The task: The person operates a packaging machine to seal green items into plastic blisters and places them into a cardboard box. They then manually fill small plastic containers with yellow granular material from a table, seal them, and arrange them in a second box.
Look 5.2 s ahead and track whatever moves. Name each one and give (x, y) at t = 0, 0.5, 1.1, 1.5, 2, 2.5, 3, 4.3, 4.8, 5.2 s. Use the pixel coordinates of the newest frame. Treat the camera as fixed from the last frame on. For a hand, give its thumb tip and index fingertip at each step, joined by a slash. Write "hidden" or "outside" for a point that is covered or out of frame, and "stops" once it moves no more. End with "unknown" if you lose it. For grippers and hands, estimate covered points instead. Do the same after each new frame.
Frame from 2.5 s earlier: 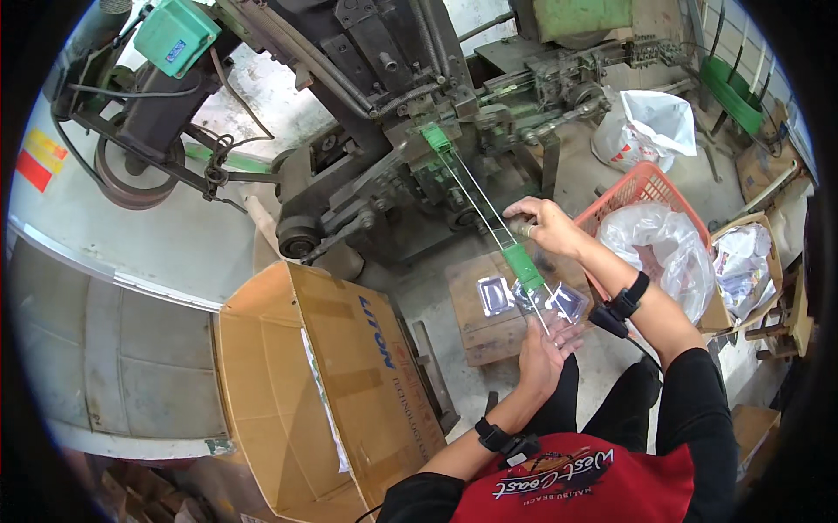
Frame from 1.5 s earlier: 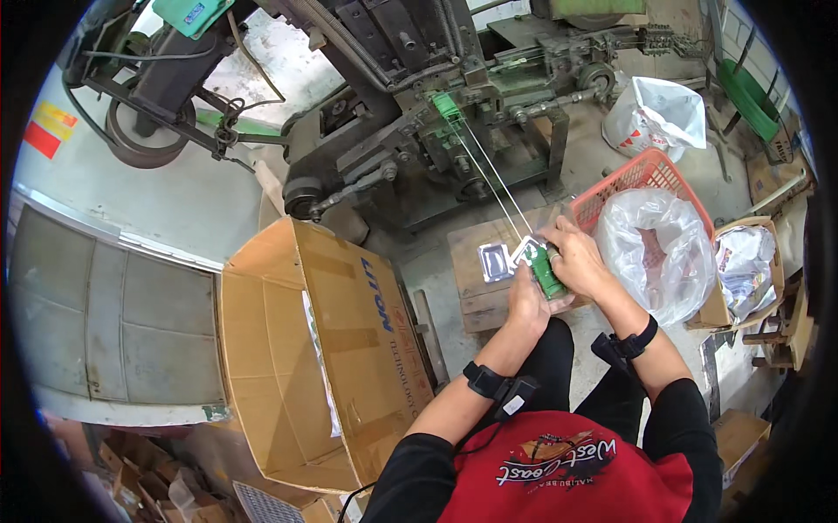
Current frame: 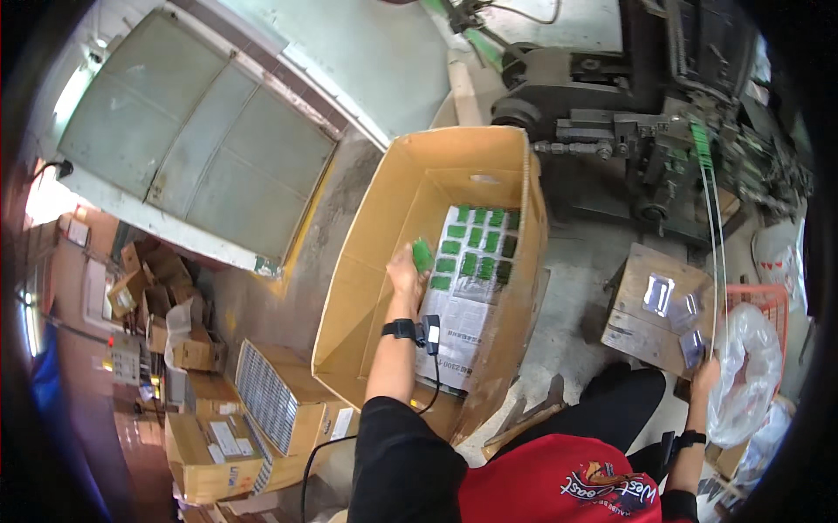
stack of green paper clips: (422, 255) (439, 305) (424, 302) hidden hidden hidden hidden hidden hidden hidden
clear plastic box for green clips: (422, 255) (439, 304) (424, 302) hidden hidden hidden hidden hidden hidden hidden
pair of thin metal guide rods: (719, 248) (730, 243) (704, 261) (693, 230) hidden hidden hidden hidden hidden hidden
left hand: (409, 245)/(419, 249) (435, 315)/(438, 314) (402, 305)/(404, 313) (423, 277)/(426, 288) unknown
right hand: (703, 356)/(708, 346) (708, 360)/(711, 346) (699, 349)/(704, 340) (702, 357)/(716, 344) outside outside outside unknown

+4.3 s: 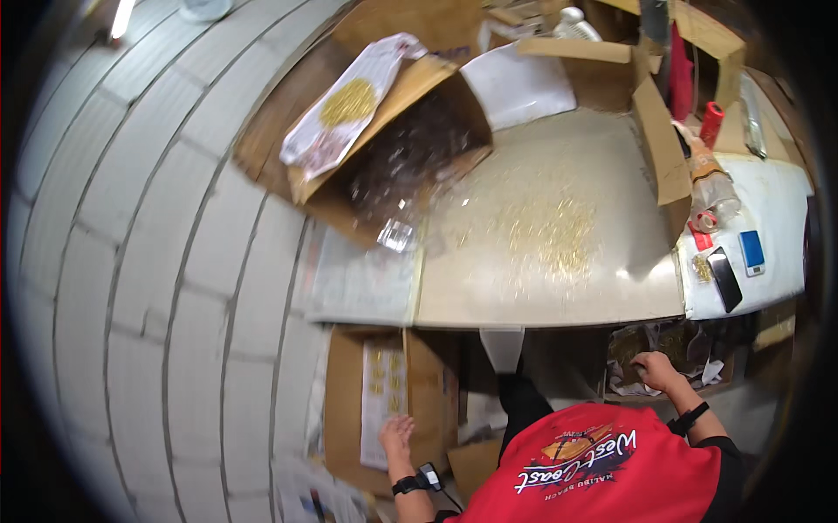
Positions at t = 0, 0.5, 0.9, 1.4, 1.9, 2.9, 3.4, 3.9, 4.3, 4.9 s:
cardboard carton of empty clear boxes: (386, 150) (394, 149) (409, 153) (394, 169) (394, 188) (386, 158) stops
clear plastic box for gold clips: hidden hidden hidden hidden hidden (472, 335) (508, 378) (477, 373) (509, 375) (516, 373)
pile of loose gold paper clips: (557, 235) (551, 227) (562, 253) (550, 240) (553, 223) (550, 226) (550, 226) (550, 226) (539, 227) (519, 251)
left hand: (394, 420)/(395, 417) (340, 252)/(332, 250) (327, 240)/(320, 238) (329, 236)/(327, 236) (328, 243)/(328, 245) (461, 316)/(462, 311) (503, 366)/(514, 364) (465, 358)/(478, 358) (494, 353)/(509, 358) (499, 352)/(516, 356)
right hand: (638, 370)/(632, 365) (569, 250)/(564, 241) (514, 127)/(522, 113) (528, 198)/(526, 180) (588, 267)/(577, 245) (541, 375)/(549, 357) (512, 372)/(514, 364) (536, 345)/(544, 330) (528, 281)/(540, 258) (538, 293)/(543, 276)

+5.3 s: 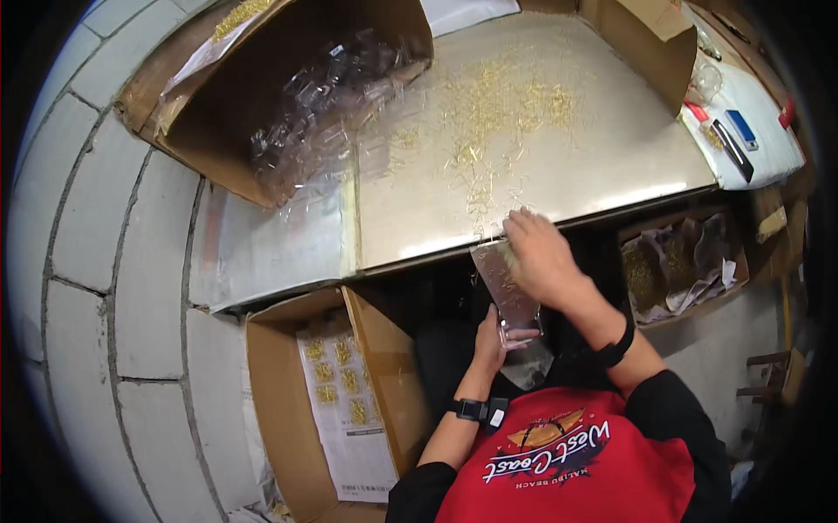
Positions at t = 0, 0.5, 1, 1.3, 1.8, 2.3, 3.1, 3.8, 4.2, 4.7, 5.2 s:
clear plastic box for gold clips: (520, 329) (525, 329) (519, 330) (516, 328) (511, 341) (512, 344) (505, 342) (493, 335) (485, 335) (522, 334) (497, 337)
left hand: (493, 303)/(518, 305) (497, 304)/(518, 303) (490, 309)/(510, 307) (490, 306)/(510, 303) (487, 314)/(510, 315) (498, 328)/(512, 324) (485, 319)/(506, 315) (474, 319)/(490, 312) (461, 323)/(478, 323) (500, 311)/(516, 310) (492, 311)/(503, 307)
right hand: (507, 249)/(511, 223) (548, 300)/(530, 284) (485, 238)/(481, 212) (529, 303)/(513, 282) (526, 345)/(509, 330) (547, 318)/(536, 304) (525, 334)/(513, 318) (523, 345)/(509, 323) (475, 208)/(471, 182) (523, 200)/(520, 173) (495, 292)/(483, 265)

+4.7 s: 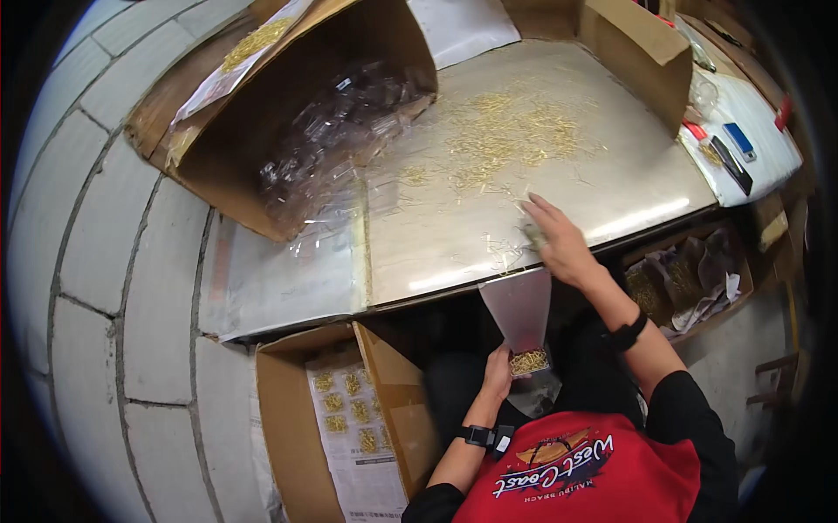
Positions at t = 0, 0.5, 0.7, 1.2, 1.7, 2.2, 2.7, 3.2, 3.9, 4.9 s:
clear plastic box for gold clips: (529, 362) (503, 366) (508, 358) (510, 360) (508, 368) (506, 379) (508, 377) (517, 380) (508, 376) (497, 341)
left hand: (507, 341)/(523, 339) (499, 342)/(511, 337) (496, 340)/(510, 339) (493, 342)/(507, 340) (496, 340)/(508, 340) (485, 355)/(510, 362) (480, 353)/(506, 357) (484, 351)/(515, 355) (495, 354)/(507, 350) (472, 326)/(484, 319)
right hand: (529, 235)/(525, 208) (502, 324)/(490, 299) (509, 314)/(502, 293) (504, 303)/(496, 276) (514, 378)/(508, 367) (554, 346)/(543, 336) (521, 355)/(518, 350) (538, 363)/(531, 352) (524, 375)/(512, 351) (502, 376)/(494, 340)

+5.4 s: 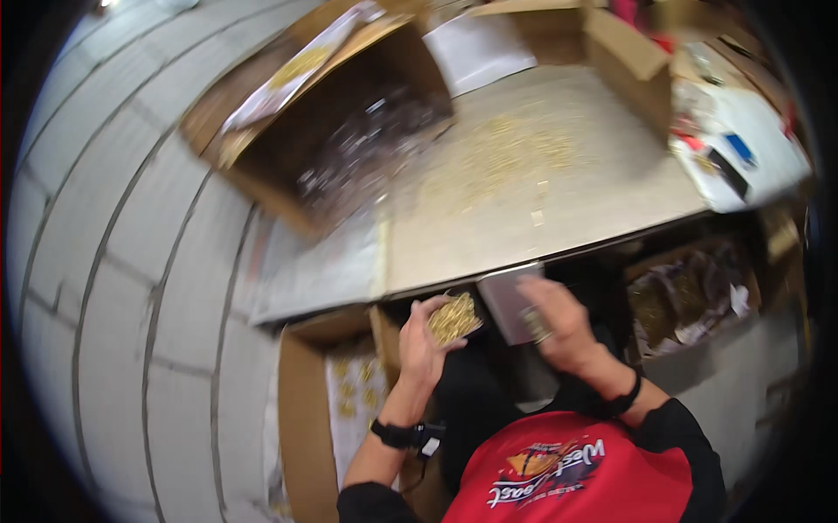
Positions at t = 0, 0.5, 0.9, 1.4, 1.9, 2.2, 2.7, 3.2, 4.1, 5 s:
clear plastic box for gold clips: (453, 319) (316, 393) (289, 408) (303, 435) (331, 442) (344, 428) stops
clear plastic box for gold clips: hidden hidden hidden hidden hidden hidden (402, 200) (392, 202) (401, 247) (392, 253)
left hand: (414, 305)/(444, 303) (340, 367)/(349, 367) (322, 394)/(330, 391) (317, 438)/(326, 432) (355, 454)/(356, 454) (350, 452)/(355, 452) (344, 293)/(346, 293) (401, 217)/(397, 219) (414, 266)/(387, 243) (411, 261)/(379, 238)
right hand: (529, 318)/(522, 290) (477, 356)/(457, 342) (458, 371)/(439, 360) (478, 362)/(462, 353) (483, 374)/(470, 367) (493, 378)/(479, 371) (502, 366)/(494, 356) (575, 328)/(569, 314) (412, 234)/(413, 232) (407, 240)/(404, 238)

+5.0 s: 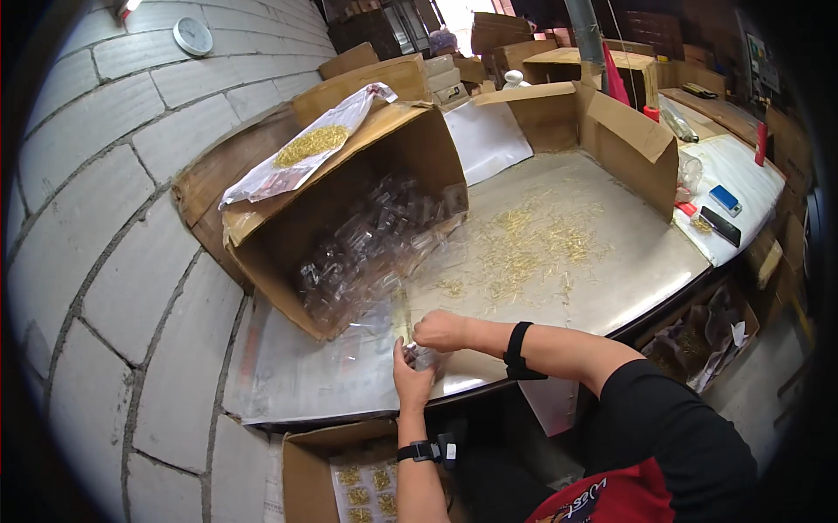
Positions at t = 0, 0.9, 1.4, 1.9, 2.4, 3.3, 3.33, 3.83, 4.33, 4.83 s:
clear plastic box for gold clips: (420, 356) (503, 403) (545, 448) (561, 439) (562, 439) (561, 443) (561, 444) (548, 449) stops
pile of loose gold paper clips: (530, 242) (530, 242) (527, 240) (519, 261) (520, 270) (517, 273) (515, 266) stops
left hand: (438, 362)/(401, 339) (473, 384)/(477, 374) (516, 442)/(528, 438) (531, 428)/(546, 423) (534, 427)/(552, 421) (533, 429)/(549, 426) (535, 429)/(550, 426) (528, 436)/(544, 434) (541, 439)/(546, 431) (543, 443)/(543, 435)
right hand: (432, 340)/(429, 338) (499, 376)/(501, 372) (562, 277)/(566, 256) (525, 341)/(525, 316) (558, 374)/(549, 350) (543, 349)/(534, 335) (543, 343)/(535, 330) (550, 348)/(546, 328) (559, 371)/(551, 355) (476, 348)/(475, 323)

